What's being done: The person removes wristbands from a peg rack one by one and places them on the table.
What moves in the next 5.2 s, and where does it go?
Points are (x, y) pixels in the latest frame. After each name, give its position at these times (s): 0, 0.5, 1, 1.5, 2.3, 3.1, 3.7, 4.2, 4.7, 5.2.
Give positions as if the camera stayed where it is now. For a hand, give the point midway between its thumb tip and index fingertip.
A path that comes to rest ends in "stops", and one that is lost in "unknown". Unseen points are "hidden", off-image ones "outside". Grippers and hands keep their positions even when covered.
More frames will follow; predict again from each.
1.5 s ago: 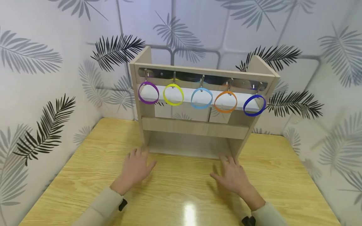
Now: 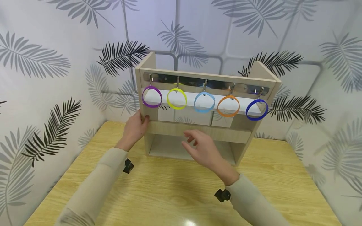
purple wristband: (152, 97) (152, 97) (152, 97) (152, 97) (149, 98) (154, 100) (168, 120) (174, 135) (174, 151) (174, 156)
right hand: (183, 137) (172, 118) (164, 102) (161, 98) (158, 96) (162, 96) (174, 115) (179, 129) (179, 143) (180, 147)

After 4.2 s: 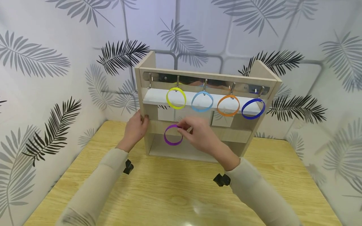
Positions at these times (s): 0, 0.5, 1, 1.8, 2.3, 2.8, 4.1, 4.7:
purple wristband: (174, 135) (174, 150) (174, 156) (173, 164) (171, 168) (170, 169) stops
right hand: (178, 129) (179, 143) (179, 147) (178, 154) (176, 157) stops

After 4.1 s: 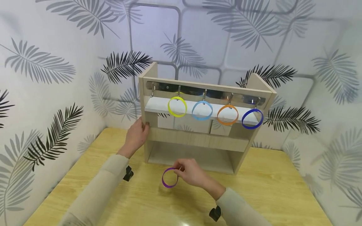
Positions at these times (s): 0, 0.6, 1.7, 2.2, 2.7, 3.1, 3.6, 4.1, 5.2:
right hand: (175, 166) (176, 166) (175, 161) (175, 164) (174, 168) (174, 169) (179, 158) (184, 132) (183, 103)

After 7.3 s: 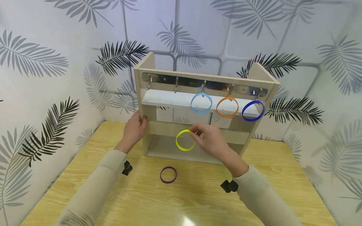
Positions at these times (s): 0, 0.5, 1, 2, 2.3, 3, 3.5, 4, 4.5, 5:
yellow wristband: (186, 140) (187, 149) (186, 155) (189, 166) (191, 171) (192, 177) stops
right hand: (190, 132) (190, 140) (189, 146) (192, 155) (193, 159) (194, 165) (195, 165) (196, 165) (198, 157) (198, 147)

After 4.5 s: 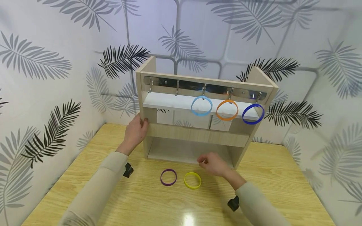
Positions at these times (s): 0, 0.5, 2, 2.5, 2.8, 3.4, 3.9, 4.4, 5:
right hand: (198, 159) (198, 149) (205, 131) (207, 128) (208, 126) (210, 123) (210, 123) (211, 123) (212, 120)

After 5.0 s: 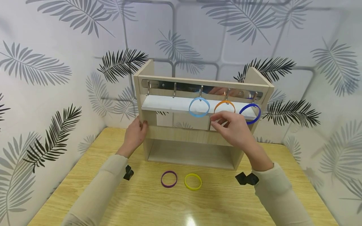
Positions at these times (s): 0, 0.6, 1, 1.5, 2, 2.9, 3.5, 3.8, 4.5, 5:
light blue wristband: (199, 107) (199, 107) (199, 107) (198, 107) (202, 107) (200, 122) (204, 134) (205, 136) (207, 142) (212, 149)
right hand: (210, 121) (208, 107) (204, 103) (203, 104) (205, 103) (204, 116) (208, 127) (209, 130) (211, 134) (215, 141)

